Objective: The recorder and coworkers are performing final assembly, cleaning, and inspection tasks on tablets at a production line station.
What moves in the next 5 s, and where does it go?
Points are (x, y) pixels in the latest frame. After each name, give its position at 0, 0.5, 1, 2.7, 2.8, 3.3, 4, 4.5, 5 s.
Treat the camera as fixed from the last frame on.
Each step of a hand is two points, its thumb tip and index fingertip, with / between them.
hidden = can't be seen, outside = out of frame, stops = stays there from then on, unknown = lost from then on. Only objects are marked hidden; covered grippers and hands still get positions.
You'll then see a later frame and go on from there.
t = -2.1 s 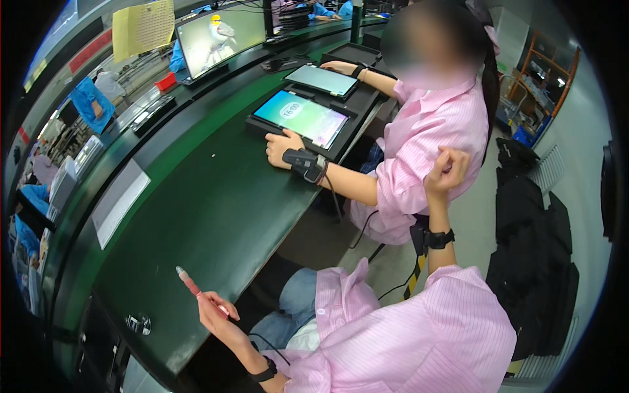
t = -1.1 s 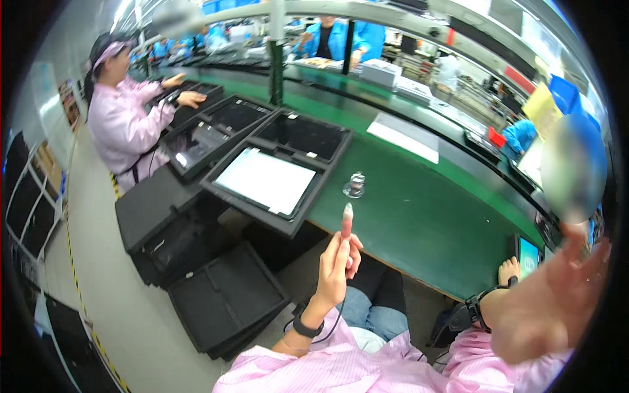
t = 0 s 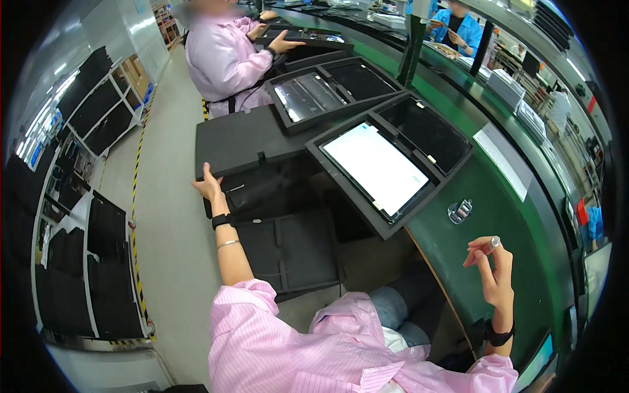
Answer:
pink pen-shaped tool: (486, 249) (527, 253) hidden hidden hidden hidden hidden hidden hidden
black notched foam sheet: (244, 140) (139, 180) (485, 251) (482, 266) stops
left hand: (206, 162)/(195, 176) (109, 288)/(117, 301) (380, 266)/(394, 244) (423, 278)/(415, 283) (421, 279)/(413, 284) (417, 314)/(412, 309) (421, 319)/(419, 311) (410, 318)/(410, 308) (406, 326)/(406, 315)
right hand: (479, 251)/(474, 246) (521, 260)/(527, 236) unknown

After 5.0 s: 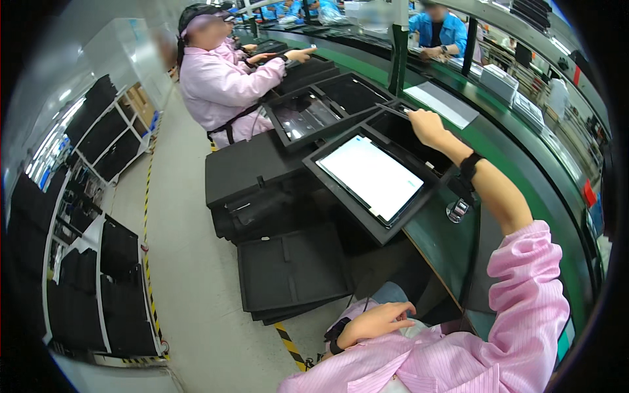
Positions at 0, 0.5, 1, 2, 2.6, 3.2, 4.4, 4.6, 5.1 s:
gray tablet with loose protective film: (418, 138) (512, 164) (506, 256) (519, 259) (489, 249) (491, 252) (500, 270) (509, 271) (511, 286)
left hand: (413, 323)/(413, 313) (231, 311)/(278, 237) (370, 239)/(405, 198) (486, 258)/(495, 237) (449, 272)/(444, 283) (451, 284)/(450, 287) (495, 281)/(491, 281) (492, 284)/(481, 294) (497, 304)/(484, 298)
right hand: (414, 121)/(413, 116) (536, 191)/(534, 178) (511, 281)/(509, 275) (536, 304)/(543, 296) (509, 269)/(509, 265) (512, 272)/(513, 270) (525, 281)/(523, 275) (520, 282)/(520, 278) (522, 291)/(523, 287)

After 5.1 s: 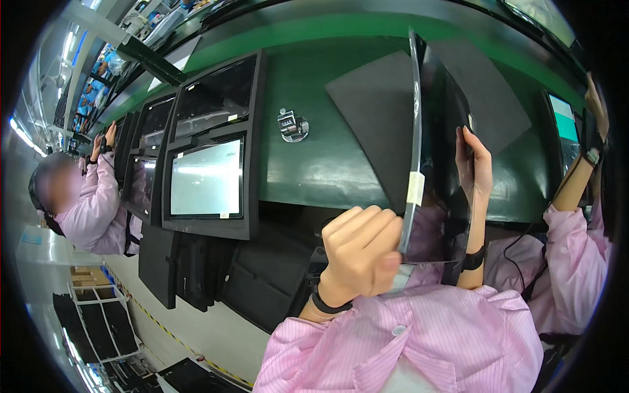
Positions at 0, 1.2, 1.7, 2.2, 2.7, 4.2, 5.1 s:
gray tablet with loose protective film: (437, 157) (408, 169) (403, 154) (413, 161) (422, 154) (411, 158) (406, 166)
left hand: (407, 243)/(392, 229) (366, 216)/(367, 235) (374, 233)/(383, 227) (361, 225)/(371, 184) (387, 241)/(371, 178) (357, 219)/(368, 182) (355, 252)/(357, 202)
right hand: (465, 132)/(463, 124) (439, 156)/(440, 123) (441, 149)/(438, 123) (441, 127)/(427, 123) (453, 126)/(444, 122) (445, 135)/(428, 132) (441, 132)/(434, 130)

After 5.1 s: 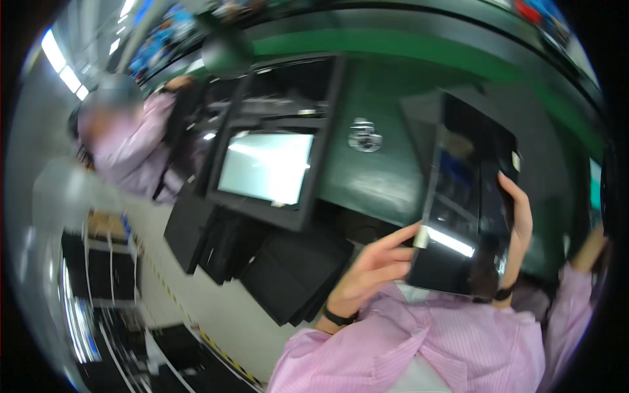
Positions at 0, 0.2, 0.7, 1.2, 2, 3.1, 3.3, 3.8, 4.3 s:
gray tablet with loose protective film: (467, 201) (486, 212) (505, 227) (515, 254) (552, 306) (555, 280) (563, 288) (551, 281) (529, 289)
left hand: (408, 266)/(418, 222) (407, 281)/(408, 273) (434, 281)/(421, 288) (486, 139)/(482, 151) (547, 255)/(524, 282) (462, 256)/(456, 278) (473, 306)/(462, 311) (509, 369)/(512, 370) (572, 222)/(568, 235)
right hand: (500, 179)/(495, 175) (528, 188)/(521, 183) (552, 216)/(545, 199) (548, 251)/(540, 227) (565, 201)/(552, 243) (572, 191)/(561, 240) (573, 182)/(558, 236) (568, 169)/(554, 210) (576, 188)/(560, 219)

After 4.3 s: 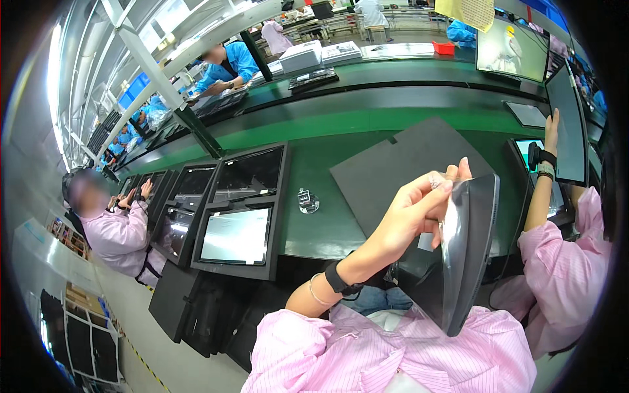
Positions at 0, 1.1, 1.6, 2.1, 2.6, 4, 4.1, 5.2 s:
gray tablet with loose protective film: (452, 251) (449, 200) (475, 203) (363, 227) (341, 243) (324, 283) (326, 282) (354, 272)
tablet with lit white screen: (526, 115) (526, 115) (526, 115) (526, 115) (499, 109) (437, 149) (455, 163) (455, 163)
left hand: (443, 179)/(454, 191) (471, 160)/(465, 170) (351, 129)/(388, 149) (232, 178)/(267, 183) (213, 251)/(247, 250) (220, 254)/(235, 265) (217, 255)/(233, 265) (255, 226)/(278, 239)
right hand: (465, 161)/(454, 189) (505, 147)/(477, 171) (472, 183)/(485, 193) (466, 93)/(475, 91) (485, 118)/(494, 117) (477, 197)/(463, 173) (456, 212)/(441, 179) (522, 200)/(578, 112)

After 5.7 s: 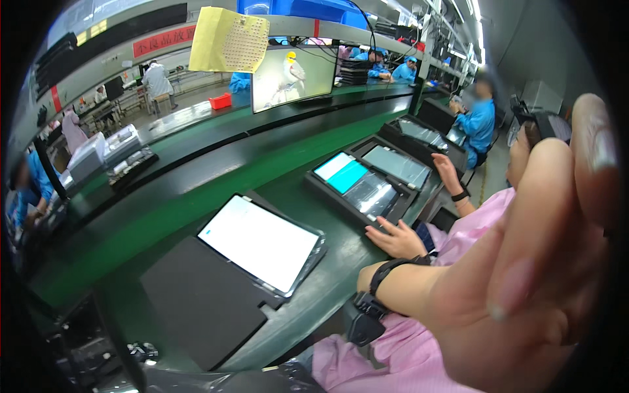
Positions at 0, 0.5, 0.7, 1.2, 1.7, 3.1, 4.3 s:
gray tablet with loose protective film: (231, 381) (235, 389) (223, 384) (173, 323) (208, 331) (186, 386) (181, 345)
left hand: (133, 387)/(163, 386) outside (97, 376)/(133, 384) (63, 284)/(93, 286) (77, 256)/(112, 280) (66, 312)/(70, 308) (75, 282)/(97, 293)
right hand: (480, 388)/(600, 185) (358, 390)/(324, 364) outside/(300, 383) (290, 332)/(285, 320) (251, 271)/(249, 283) (115, 250)/(128, 261) (297, 325)/(287, 319)

